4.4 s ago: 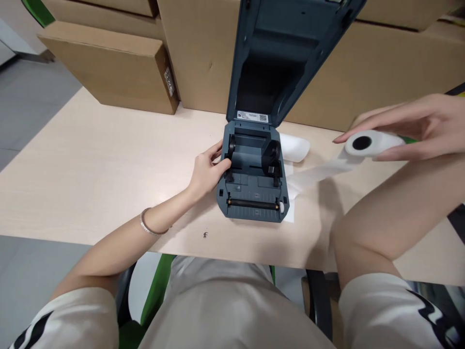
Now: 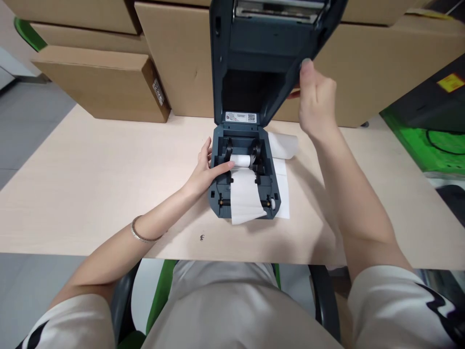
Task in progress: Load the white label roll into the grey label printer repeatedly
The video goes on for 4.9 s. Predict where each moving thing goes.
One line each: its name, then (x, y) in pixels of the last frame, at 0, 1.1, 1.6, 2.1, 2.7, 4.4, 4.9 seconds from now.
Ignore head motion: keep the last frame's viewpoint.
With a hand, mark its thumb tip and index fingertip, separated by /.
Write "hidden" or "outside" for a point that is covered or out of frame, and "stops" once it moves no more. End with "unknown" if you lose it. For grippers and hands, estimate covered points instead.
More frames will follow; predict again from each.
large white label roll: (283, 146) (283, 146) (283, 146) (276, 144) (303, 159) (240, 156) (240, 156)
small white paper roll: (240, 161) (263, 143) (300, 156) hidden hidden hidden (295, 159)
grey label printer lid: hidden (256, 49) (256, 49) (256, 49) (256, 49) (256, 49) (252, 108)
left hand: (233, 162)/(216, 136) (218, 164)/(220, 135) (219, 165)/(219, 136) (220, 166)/(219, 135) (219, 166)/(220, 134) (217, 148)/(222, 133) (203, 142)/(217, 137)

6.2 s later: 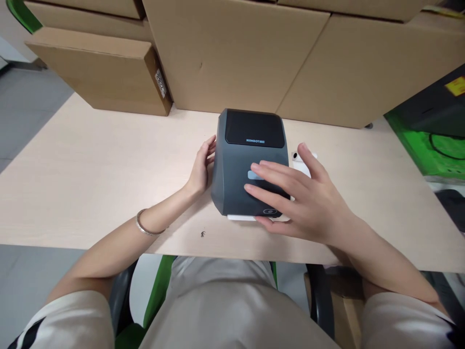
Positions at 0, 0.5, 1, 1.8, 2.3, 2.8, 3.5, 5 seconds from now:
large white label roll: (246, 152) (246, 152) (246, 152) (251, 136) (302, 136) (287, 143) stops
small white paper roll: (303, 157) (303, 157) (303, 157) (303, 157) (303, 157) (303, 154) (263, 134) (241, 149)
grey label printer lid: (253, 163) (269, 118) (265, 40) stops
left hand: (209, 137)/(225, 138) (227, 150)/(225, 139) (224, 161)/(223, 139) (224, 161)/(228, 142) (223, 161)/(229, 143) (223, 162)/(229, 143) (223, 162)/(229, 143) (228, 161)/(226, 141)
right hand: (257, 213)/(233, 197) (293, 159)/(278, 101) outside/(258, 13) (255, 159)/(248, 126) (298, 151)/(294, 132) (288, 161)/(285, 143) (265, 150)/(260, 143) (249, 209)/(248, 205)

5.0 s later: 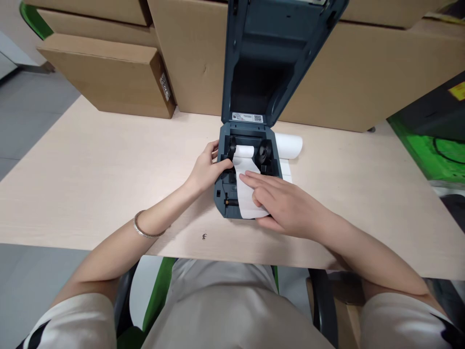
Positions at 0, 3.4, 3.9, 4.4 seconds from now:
small white paper roll: (244, 152) (241, 156) (315, 165) (307, 164)
left hand: (231, 164)/(228, 144) (226, 163)/(225, 132) (224, 162)/(229, 131) (224, 162)/(230, 130)
right hand: (251, 212)/(250, 208) (246, 158)/(246, 159) (311, 169)/(307, 165) (286, 159)/(285, 127)

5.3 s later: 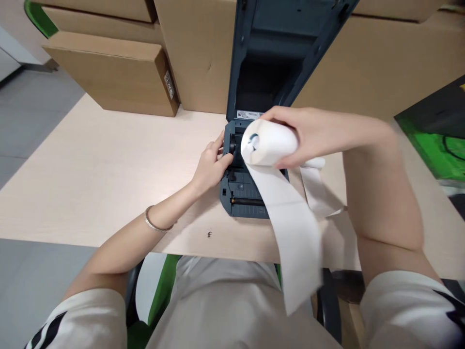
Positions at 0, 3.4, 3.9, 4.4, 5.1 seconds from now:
large white label roll: (269, 143) hidden (253, 153) (253, 153) (261, 138)
grey label printer lid: (281, 41) (261, 162) hidden hidden (281, 41)
right hand: (272, 165)/(254, 133) (264, 216)/(248, 202) unknown

